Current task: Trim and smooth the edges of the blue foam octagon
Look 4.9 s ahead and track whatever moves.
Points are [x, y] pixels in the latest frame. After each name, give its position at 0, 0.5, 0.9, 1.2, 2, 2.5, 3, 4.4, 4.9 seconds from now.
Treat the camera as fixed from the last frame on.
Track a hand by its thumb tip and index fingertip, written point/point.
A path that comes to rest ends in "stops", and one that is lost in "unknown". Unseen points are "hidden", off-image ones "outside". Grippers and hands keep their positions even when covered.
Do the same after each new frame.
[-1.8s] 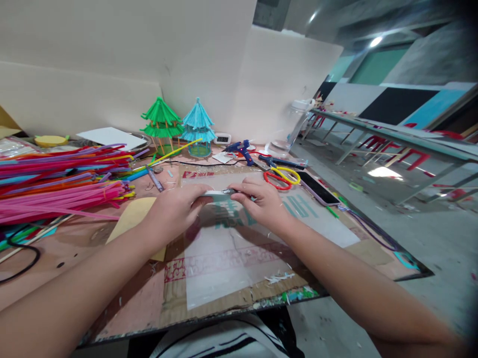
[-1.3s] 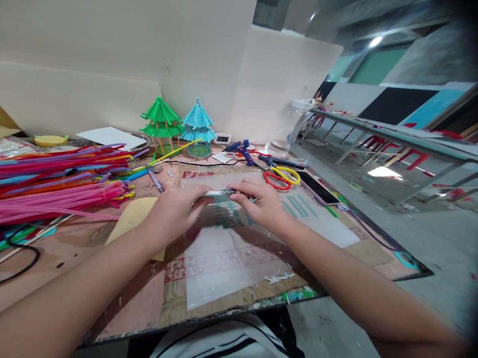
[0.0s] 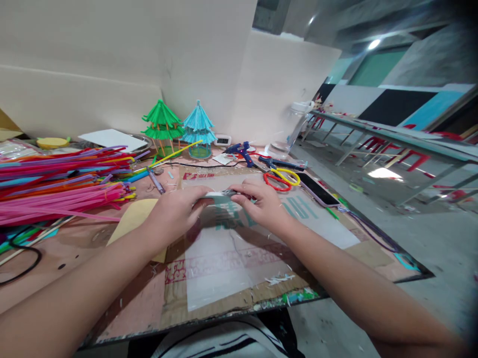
small pink thread snips: [241, 194] [241, 191] [245, 187] [246, 185] [240, 195] [237, 197] [237, 197] [241, 193] [240, 194]
left hand: [205, 201]/[213, 197] [205, 200]/[212, 197] [206, 198]/[209, 192] [211, 192]/[206, 187] [208, 200]/[212, 200] [207, 201]/[212, 201] [208, 202]/[213, 201] [207, 201]/[210, 199] [205, 199]/[209, 198]
right hand: [231, 196]/[226, 192] [232, 193]/[227, 188] [238, 188]/[234, 181] [236, 189]/[235, 184] [231, 197]/[223, 190] [229, 199]/[221, 192] [228, 199]/[221, 193] [231, 195]/[224, 190] [231, 195]/[224, 190]

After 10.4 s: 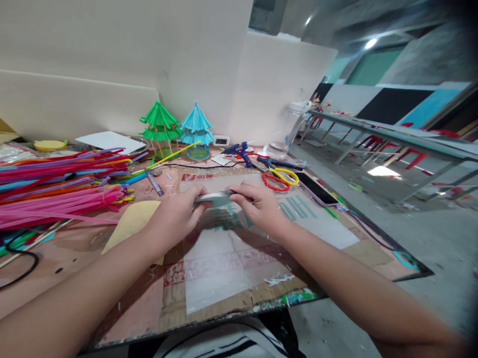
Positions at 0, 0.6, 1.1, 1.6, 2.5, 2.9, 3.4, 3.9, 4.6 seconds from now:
right hand: [230, 195]/[225, 190] [229, 196]/[230, 196] [234, 195]/[229, 190] [232, 197]/[230, 191] [232, 196]/[229, 190] [231, 197]/[227, 191] [231, 197]/[228, 191] [230, 197]/[228, 191] [235, 189]/[231, 181]

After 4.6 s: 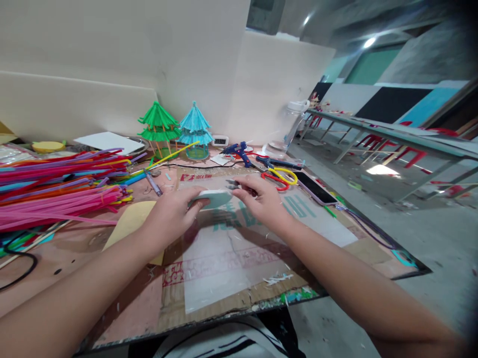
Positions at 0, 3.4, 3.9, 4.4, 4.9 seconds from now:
light blue foam octagon: [214, 198] hidden hidden hidden [200, 188]
small pink thread snips: [241, 186] [248, 197] [248, 197] [248, 197] [242, 186]
smartphone: [314, 188] [305, 169] [314, 180] [316, 183] [318, 187]
right hand: [234, 189]/[230, 181] [304, 194]/[316, 165] [311, 192]/[326, 177] [294, 178]/[291, 172] [246, 187]/[244, 190]

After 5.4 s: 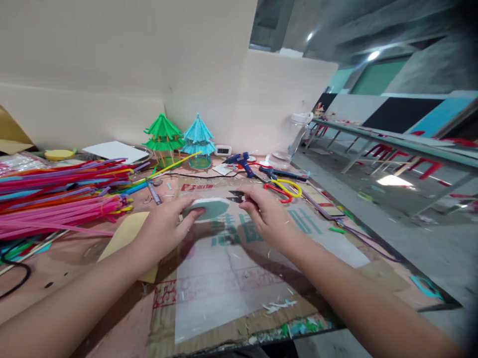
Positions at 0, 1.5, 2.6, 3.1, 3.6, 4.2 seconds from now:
small pink thread snips: [243, 198] [230, 206] stops
right hand: [238, 202]/[230, 193] [230, 209]/[224, 205] stops

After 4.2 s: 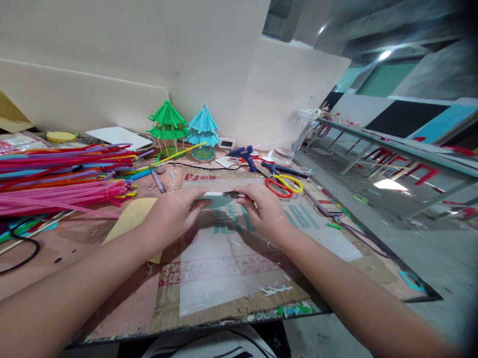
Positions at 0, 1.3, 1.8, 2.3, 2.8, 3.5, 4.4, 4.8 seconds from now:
small pink thread snips: [237, 195] [234, 198] [235, 197] [234, 198] [235, 198] [234, 197] [246, 192] [246, 193]

